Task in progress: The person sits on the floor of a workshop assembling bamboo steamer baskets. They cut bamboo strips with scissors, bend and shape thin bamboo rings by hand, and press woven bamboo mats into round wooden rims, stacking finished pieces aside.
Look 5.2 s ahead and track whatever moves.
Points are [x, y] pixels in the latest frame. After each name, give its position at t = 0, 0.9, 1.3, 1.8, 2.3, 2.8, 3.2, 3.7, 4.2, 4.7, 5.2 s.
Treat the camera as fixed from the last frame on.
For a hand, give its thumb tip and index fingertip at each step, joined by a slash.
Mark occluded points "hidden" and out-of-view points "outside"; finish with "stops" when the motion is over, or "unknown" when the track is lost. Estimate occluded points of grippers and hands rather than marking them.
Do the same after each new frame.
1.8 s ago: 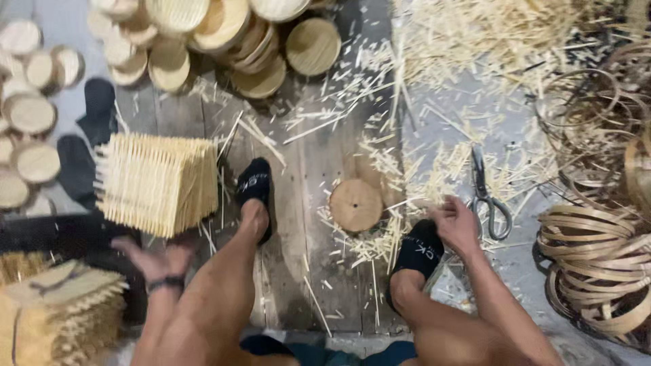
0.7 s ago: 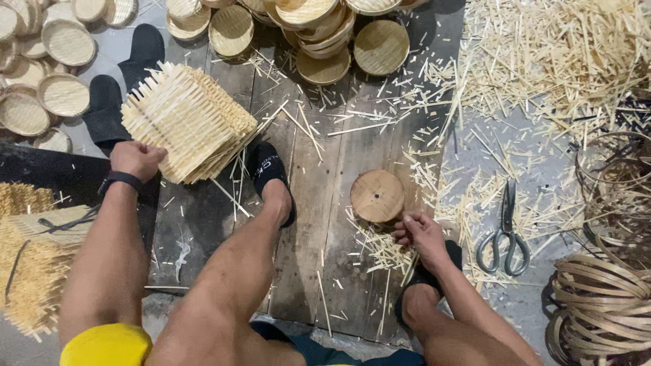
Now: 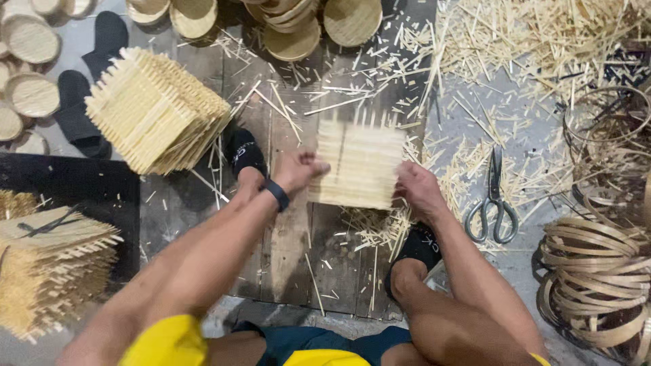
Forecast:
woven bamboo mat: [356, 165] [362, 177] stops
thin bamboo ring: hidden hidden outside [604, 178] [489, 173] [403, 167] [376, 154] [361, 170] stops
left hand: [329, 164]/[323, 155] [325, 180]/[313, 166] [293, 156]/[271, 146] [282, 153]/[257, 138] [430, 149]/[451, 147] [367, 135]/[363, 163] [336, 131]/[339, 144] [334, 163]/[330, 157] stops
right hand: [398, 170]/[393, 168] [479, 169]/[488, 165] [632, 212]/[629, 217] [577, 193]/[571, 193] [558, 161]/[525, 183] [446, 126]/[459, 152] [418, 151]/[414, 154] [390, 167]/[394, 162] [389, 166]/[393, 161] [390, 166]/[394, 161] [393, 161]/[395, 161]

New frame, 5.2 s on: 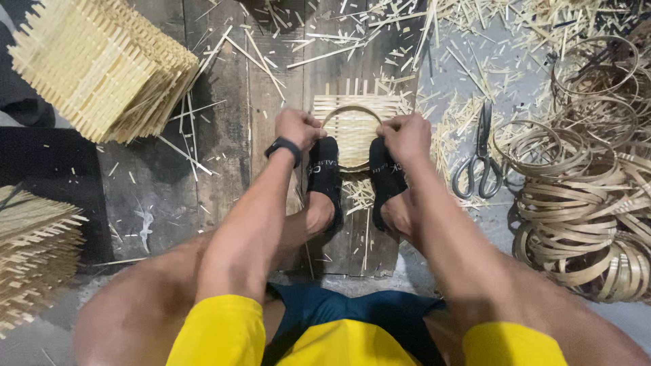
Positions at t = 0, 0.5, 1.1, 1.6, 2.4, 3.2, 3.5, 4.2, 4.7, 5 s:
metal scissors: [480, 156] [480, 156] [480, 156] [480, 156] [480, 156] [474, 164] [451, 157] [424, 139] stops
woven bamboo mat: [354, 130] [357, 123] [356, 127] [351, 136] [391, 132] [395, 109] [391, 124] [401, 128] stops
thin bamboo ring: [352, 137] [364, 131] [361, 131] [351, 138] [382, 124] [381, 114] [377, 128] [385, 132] stops
round wooden block: hidden hidden hidden hidden [383, 148] [383, 124] [381, 133] [389, 138] [385, 140] [384, 135]
left hand: [324, 129]/[318, 124] [361, 97]/[363, 93] [367, 94]/[360, 98] [328, 103]/[322, 101] [362, 133]/[368, 123] [373, 143]/[380, 110] [368, 146]/[379, 112] [396, 151]/[388, 115] [383, 156]/[393, 115] [386, 151]/[378, 112]
right hand: [386, 122]/[388, 122] [351, 157]/[347, 166] [382, 115]/[387, 124] [343, 97]/[356, 104] [513, 150]/[519, 148] [461, 177]/[470, 179] [441, 170]/[462, 157] [430, 155]/[455, 147] [440, 154]/[453, 147] [432, 158]/[458, 150]

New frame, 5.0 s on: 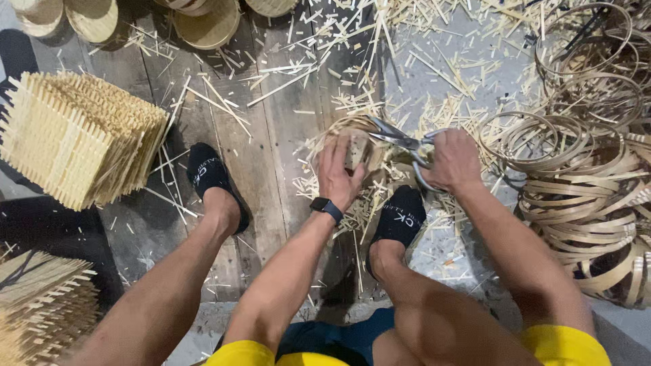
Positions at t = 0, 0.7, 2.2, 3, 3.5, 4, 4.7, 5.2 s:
metal scissors: [411, 145] [411, 146] [409, 150] [395, 146] [446, 117] [439, 118] stops
woven bamboo mat: [353, 147] [352, 153] [347, 153] [346, 156] [343, 157] [356, 174] [346, 165] [344, 161]
thin bamboo ring: [353, 147] [352, 153] [347, 151] [346, 156] [343, 157] [357, 172] [346, 165] [344, 161]
round wooden block: [356, 150] [354, 154] [353, 155] [348, 165] [345, 172] [345, 172] [345, 172] [354, 171]
left hand: [361, 167]/[343, 130] [345, 172]/[357, 138] [351, 172]/[342, 136] [337, 177]/[356, 152] [331, 134]/[319, 120] [350, 147]/[349, 141] [334, 173]/[336, 173] [348, 147]/[343, 140]
right hand: [418, 164]/[446, 151] [421, 161]/[441, 142] [425, 153]/[435, 146] [412, 159]/[424, 150] [438, 152]/[473, 138] [373, 159]/[378, 156] [376, 174]/[377, 176] [354, 178]/[366, 159]

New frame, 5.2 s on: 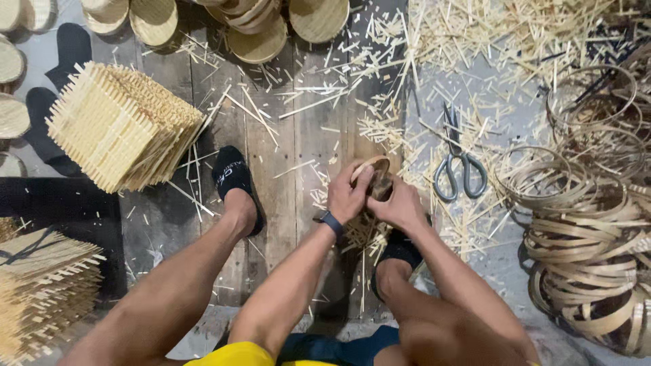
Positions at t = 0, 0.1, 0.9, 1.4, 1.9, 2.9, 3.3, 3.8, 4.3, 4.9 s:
woven bamboo mat: [371, 177] [373, 177] [344, 180] [320, 5] stops
thin bamboo ring: [371, 177] [373, 177] [344, 180] [320, 5] stops
round wooden block: [379, 187] [376, 188] [384, 179] [385, 181] [354, 163] [352, 161] hidden hidden hidden hidden
woven bamboo mat: hidden hidden hidden hidden [105, 122] [16, 74] [355, 171] [352, 169] [350, 169] [349, 174]
woven bamboo mat: hidden hidden hidden hidden hidden hidden [272, 169] [265, 168] [243, 172] [243, 172]
left hand: [368, 169]/[363, 162] [367, 165]/[365, 158] [344, 140]/[340, 150] [350, 139]/[358, 146] [282, 134]/[269, 125] [70, 78]/[68, 81] [354, 215]/[360, 204] [291, 176]/[291, 159] [323, 171]/[317, 167] [301, 163]/[277, 148]
right hand: [369, 199]/[382, 183] [365, 199]/[381, 186] [394, 204]/[399, 196] [395, 201]/[399, 195] [375, 176]/[372, 179] [398, 178]/[389, 182] [384, 170]/[380, 163] [375, 171]/[381, 162] [373, 173]/[380, 166] [511, 196]/[522, 189]

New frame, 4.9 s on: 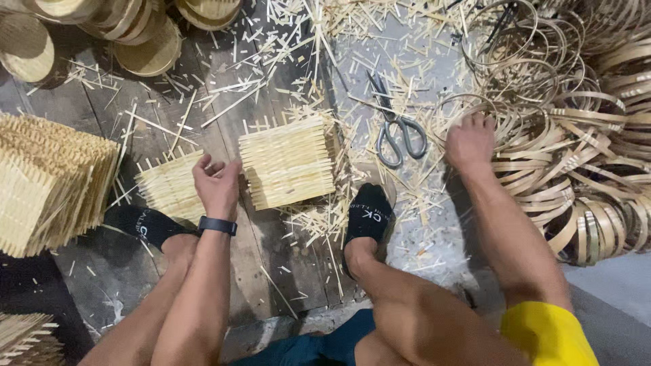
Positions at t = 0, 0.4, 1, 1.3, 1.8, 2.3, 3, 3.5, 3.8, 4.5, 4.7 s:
thin bamboo ring: [466, 117] [403, 105] [354, 237] [332, 234] [278, 157] [286, 181] [292, 154] [292, 157] [290, 155] [295, 157] [296, 158]
left hand: [238, 163]/[210, 154] [319, 149]/[312, 125] [284, 107]/[325, 165] [232, 124]/[275, 180] [196, 117]/[218, 132] [255, 127]/[242, 152] [250, 143]/[249, 140] [263, 158]/[256, 150] [262, 157]/[255, 152] [265, 156]/[261, 154] [267, 157]/[261, 154]
right hand: [450, 142]/[458, 133] [420, 122]/[415, 117] [314, 198]/[315, 188] [281, 183]/[280, 182] [328, 102]/[312, 126] [298, 130]/[323, 152] [324, 143]/[326, 138] stops

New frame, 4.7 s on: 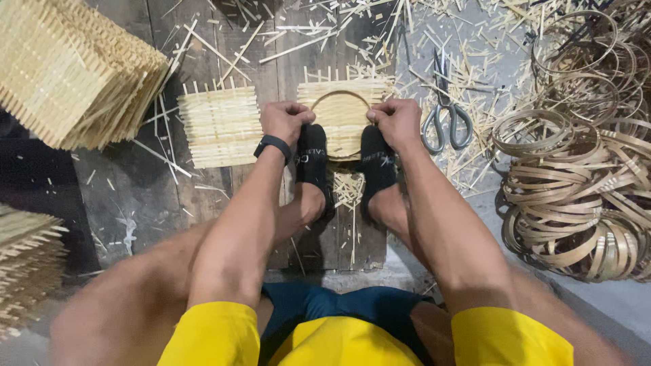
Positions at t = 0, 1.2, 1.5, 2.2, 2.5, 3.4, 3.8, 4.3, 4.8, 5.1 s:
metal scissors: [444, 104] [444, 104] [444, 104] [440, 103] [436, 118] [411, 142] [412, 134] [412, 130] [407, 130] [400, 127]
round wooden block: hidden hidden hidden [357, 129] [363, 114] [365, 126] stops
woven bamboo mat: [343, 117] [346, 116] [349, 124] [370, 124] [384, 99] [382, 115] stops
thin bamboo ring: [341, 124] [345, 132] [342, 129] [352, 125] [361, 113] [362, 126] stops
left hand: [312, 116]/[307, 111] [349, 91]/[345, 99] [352, 107]/[350, 93] [364, 142]/[348, 110] [361, 132]/[367, 96] [373, 136]/[352, 106] [366, 142]/[358, 107] [363, 152]/[361, 116] [371, 150]/[374, 119] [365, 154]/[375, 126]
right hand: [371, 114]/[375, 109] [361, 108]/[368, 118] [418, 85]/[420, 91] [431, 138]/[454, 123] [428, 147]/[434, 134] [418, 158]/[433, 151] [423, 144]/[435, 138] [421, 141]/[434, 134] [424, 140]/[433, 132] [413, 144]/[429, 133]

